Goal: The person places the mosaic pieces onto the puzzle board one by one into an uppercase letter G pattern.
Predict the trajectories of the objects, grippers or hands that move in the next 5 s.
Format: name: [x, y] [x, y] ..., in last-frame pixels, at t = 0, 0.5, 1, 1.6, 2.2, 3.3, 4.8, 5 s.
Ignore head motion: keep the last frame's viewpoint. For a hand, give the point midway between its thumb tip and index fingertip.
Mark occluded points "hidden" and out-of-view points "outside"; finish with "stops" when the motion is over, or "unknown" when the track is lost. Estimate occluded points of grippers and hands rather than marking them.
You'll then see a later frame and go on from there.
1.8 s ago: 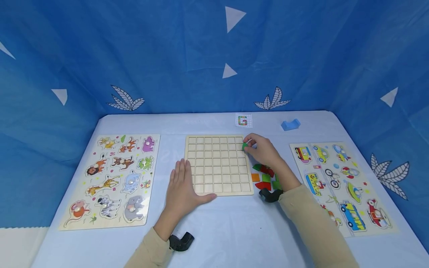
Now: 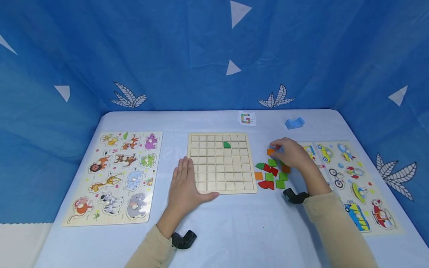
orange square tile: [271, 152] [270, 152] [268, 150] [243, 142] [221, 143] stops
right hand: [271, 151] [273, 153] [271, 151] [244, 141] [220, 143] [219, 143] [272, 164] [270, 160]

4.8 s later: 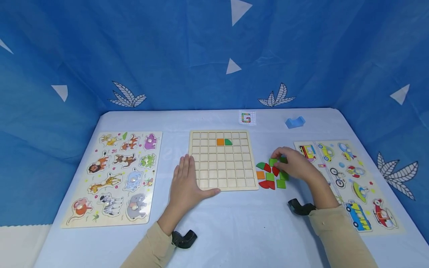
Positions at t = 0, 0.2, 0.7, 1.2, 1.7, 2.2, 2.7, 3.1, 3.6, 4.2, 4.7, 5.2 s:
light green square tile: [273, 162] [272, 158] [242, 145] [215, 142] stops
dark green quarter-circle tile: [261, 165] [261, 165] [261, 165] [261, 165] [261, 165] [261, 165] [261, 165] [262, 165] [254, 152] [210, 143] [205, 141] [205, 142]
right hand: [273, 163] [271, 160] [241, 144] [214, 142] [211, 141] [228, 145] [259, 164] [262, 168] [253, 153] [209, 144] [202, 142] [202, 143]

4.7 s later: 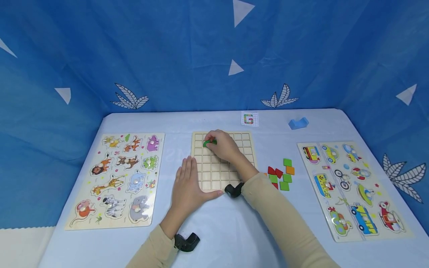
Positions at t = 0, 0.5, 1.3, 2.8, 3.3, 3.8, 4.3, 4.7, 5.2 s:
light green square tile: [288, 162] [288, 162] hidden [281, 159] [258, 151] [229, 149] [210, 150] stops
right hand: [204, 144] [204, 144] [250, 150] [282, 160] [258, 151] [229, 148] [209, 149] stops

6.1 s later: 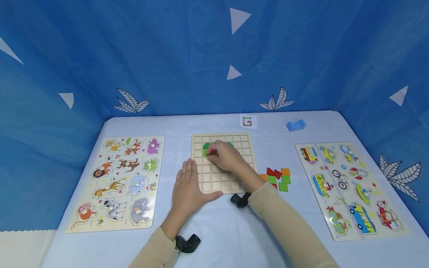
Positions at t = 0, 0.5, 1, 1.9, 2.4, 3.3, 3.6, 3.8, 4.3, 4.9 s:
orange square tile: [286, 172] hidden hidden [287, 172] [271, 157] [208, 157] [207, 157] stops
right hand: [207, 157] [243, 158] [280, 169] [285, 174] [268, 158] [204, 160] [204, 160] [203, 160] [203, 160] [211, 162]

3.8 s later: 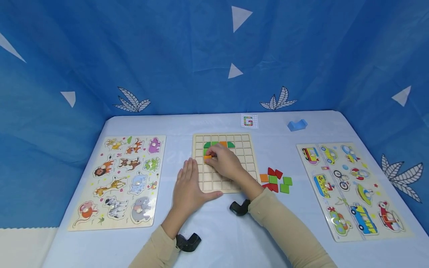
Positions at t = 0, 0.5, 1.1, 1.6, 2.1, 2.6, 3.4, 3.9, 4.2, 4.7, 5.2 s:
light green square tile: [273, 179] [273, 179] [273, 179] [273, 179] [273, 179] [273, 179] [274, 175] [248, 162] [223, 163] [208, 166] [207, 167]
right hand: [204, 160] [204, 160] [212, 162] [253, 169] [276, 181] [276, 181] [276, 177] [248, 163] [222, 163] [206, 167] [207, 171]

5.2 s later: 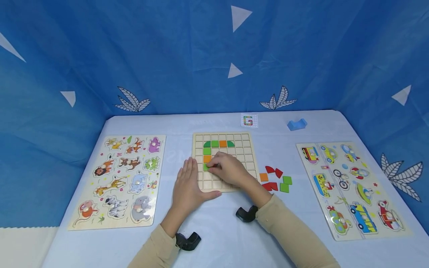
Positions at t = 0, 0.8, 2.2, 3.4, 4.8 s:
red quarter-circle tile: [278, 173] hidden [267, 166] [208, 173] [208, 175]
right hand: [206, 170] [255, 168] [267, 167] [207, 175] [276, 177]

